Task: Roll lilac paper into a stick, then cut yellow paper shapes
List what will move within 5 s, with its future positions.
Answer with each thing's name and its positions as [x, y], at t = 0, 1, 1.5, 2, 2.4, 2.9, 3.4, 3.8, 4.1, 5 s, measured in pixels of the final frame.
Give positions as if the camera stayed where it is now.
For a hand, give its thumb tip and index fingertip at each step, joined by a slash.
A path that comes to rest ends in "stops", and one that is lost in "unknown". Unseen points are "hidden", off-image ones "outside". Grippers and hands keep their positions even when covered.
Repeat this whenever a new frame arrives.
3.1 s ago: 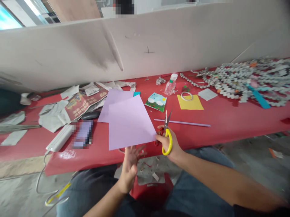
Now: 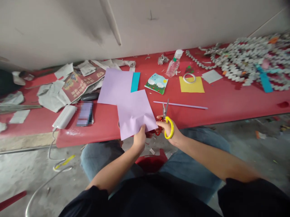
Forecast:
scissors with yellow and red handles: [165, 119] [165, 120] [165, 113] [164, 107] [172, 100] [203, 87] [211, 82] [206, 84] [225, 76] [183, 100]
lilac paper sheet: [135, 113] [145, 112] [135, 113] [140, 117] [134, 116] [112, 88] [122, 94] stops
yellow paper sheet: [192, 85] [192, 85] [192, 85] [192, 85] [192, 85] [191, 84] [193, 84] [193, 84] [205, 85] [156, 113]
white tape roll: [189, 78] [189, 78] [189, 78] [189, 78] [189, 78] [189, 78] [189, 78] [191, 78] [198, 81] [196, 84]
left hand: [145, 124]/[147, 128] [142, 127]/[138, 124] [141, 128]/[136, 122] [148, 135]/[147, 136] [148, 134]/[147, 142] [123, 111]/[119, 110] [123, 116]/[124, 117] [140, 121]/[139, 125] [142, 123]/[142, 124] [146, 113]/[144, 107]
right hand: [156, 121]/[158, 118] [158, 121]/[160, 119] [157, 114]/[159, 113] [156, 109]/[159, 105] [164, 101]/[168, 95] [195, 91]/[209, 85] [206, 86]/[211, 83] [201, 88]/[210, 83] [217, 82]/[228, 76] [167, 107]/[176, 100]

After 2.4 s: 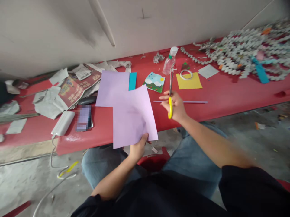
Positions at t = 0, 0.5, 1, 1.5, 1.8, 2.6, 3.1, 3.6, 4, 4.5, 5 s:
scissors with yellow and red handles: [170, 98] [201, 83] [208, 77] [203, 79] [222, 69] [181, 97] [161, 100] [158, 108] [155, 115] [156, 114] [157, 113]
lilac paper sheet: [133, 118] [109, 91] [119, 96] stops
yellow paper sheet: [189, 81] [188, 80] [190, 80] [190, 80] [202, 81] [155, 112] [122, 111] [121, 107] [124, 111] [130, 115] [131, 115]
white tape roll: [186, 75] [186, 75] [186, 75] [188, 74] [195, 77] [194, 80] stops
left hand: [149, 134]/[148, 142] [122, 113]/[118, 112] [122, 117]/[123, 119] [140, 122]/[139, 125] [142, 123]/[142, 125] [145, 113]/[143, 107] [116, 107]/[113, 99] [110, 102]/[111, 102] [113, 104]/[113, 104] [118, 108]/[119, 108] [119, 109]/[120, 109]
right hand: [162, 100]/[166, 93] [193, 87]/[206, 80] [203, 81]/[208, 77] [198, 84]/[207, 78] [214, 76]/[225, 70] [166, 105]/[175, 98] [156, 101]/[156, 105] unknown

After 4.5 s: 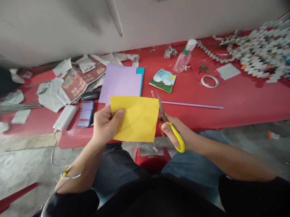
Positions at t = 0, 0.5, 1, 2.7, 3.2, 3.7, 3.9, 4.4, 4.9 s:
scissors with yellow and red handles: [167, 122] [168, 121] [168, 121] [176, 117] [173, 120] [171, 121] [170, 122] [167, 126] [162, 128]
yellow paper sheet: [135, 119] [137, 120] [136, 120] [143, 114] [134, 114] [127, 106] [124, 103] [116, 94] [119, 97]
left hand: [122, 110]/[123, 109] [123, 111]/[125, 110] [124, 112]/[125, 110] [86, 126]/[134, 113] [137, 128]/[135, 118] [126, 122]/[123, 115] [124, 119]/[118, 110] [113, 108]/[108, 103] [85, 109]/[117, 104]
right hand: [160, 125]/[160, 127] [161, 124]/[158, 125] [161, 125]/[158, 125] [181, 115]/[170, 135] [170, 125]/[164, 129] [165, 126]/[163, 126] [163, 127]/[164, 128] [156, 136]/[162, 132] [153, 137]/[160, 134]

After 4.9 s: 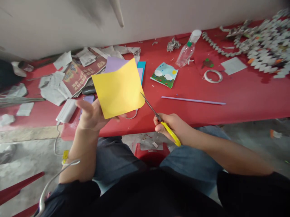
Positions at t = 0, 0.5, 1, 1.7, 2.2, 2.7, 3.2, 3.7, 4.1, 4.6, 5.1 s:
scissors with yellow and red handles: [161, 121] [159, 124] [156, 128] [155, 131] [156, 129] [170, 117] [184, 91] [179, 99] [190, 91] [181, 98] [175, 103]
yellow paper sheet: [119, 90] [109, 94] [102, 95] [107, 76] [116, 82] [99, 79] [143, 105] [152, 124] [147, 120] [151, 119] [150, 124]
left hand: [84, 100]/[117, 97] [124, 117]/[125, 110] [128, 112]/[126, 117] [118, 108]/[104, 99] [127, 110]/[122, 109] [113, 101]/[113, 108] [136, 116]/[137, 112] [138, 119]/[140, 115] [132, 118]/[134, 118] [135, 133]/[141, 118] [147, 117]/[148, 114]
right hand: [151, 129]/[159, 127] [148, 134]/[155, 130] [147, 138]/[154, 134] [147, 145]/[153, 137] [149, 146]/[153, 136] [156, 125]/[159, 120] [160, 106]/[170, 94] [162, 115]/[164, 102] [178, 96]/[181, 95] [160, 111]/[174, 103] [156, 116]/[169, 105]

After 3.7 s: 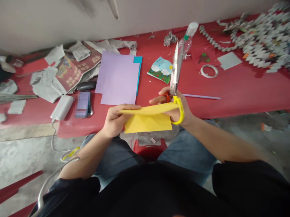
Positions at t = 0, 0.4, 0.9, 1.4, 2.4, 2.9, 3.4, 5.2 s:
scissors with yellow and red handles: [174, 92] [185, 84] [177, 92] [171, 96] [166, 104] [164, 103] [187, 86] [154, 115]
yellow paper sheet: [149, 118] [143, 114] [147, 113] [146, 118] [145, 123] [144, 126] [152, 113] [124, 85]
left hand: [134, 113]/[136, 109] [128, 111]/[130, 112] [132, 127]/[138, 113] [144, 112]/[145, 108] [145, 114]/[147, 116] [145, 115]/[145, 117] [143, 113]/[140, 117] [132, 104]/[133, 105]
right hand: [158, 108]/[160, 96] [174, 88]/[177, 88] [157, 105]/[170, 96] [152, 110]/[165, 99] [150, 115]/[160, 106] [148, 115]/[158, 105] [160, 97]/[175, 92] [145, 125]/[145, 113]

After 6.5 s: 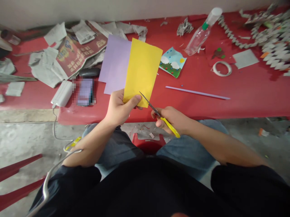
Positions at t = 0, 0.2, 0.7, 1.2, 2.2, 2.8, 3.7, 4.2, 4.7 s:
scissors with yellow and red handles: [159, 115] [160, 115] [162, 114] [163, 113] [162, 112] [189, 83] [171, 102] [163, 105] [159, 112]
yellow paper sheet: [142, 74] [141, 73] [134, 74] [128, 80] [127, 92] [110, 75] [144, 90] [119, 74] [135, 83]
left hand: [141, 95]/[140, 99] [141, 95]/[140, 99] [142, 97]/[143, 100] [144, 100]/[143, 101] [148, 103]/[146, 100] [130, 87]/[128, 84] [149, 104]/[150, 101] [122, 84]/[110, 75] [135, 91]/[118, 73]
right hand: [152, 122]/[155, 121] [152, 123]/[157, 122] [153, 122]/[159, 121] [155, 122]/[160, 120] [154, 119]/[158, 120] [176, 83]/[172, 93] [152, 108]/[159, 107] [155, 112]/[154, 107] [152, 122]/[151, 114]

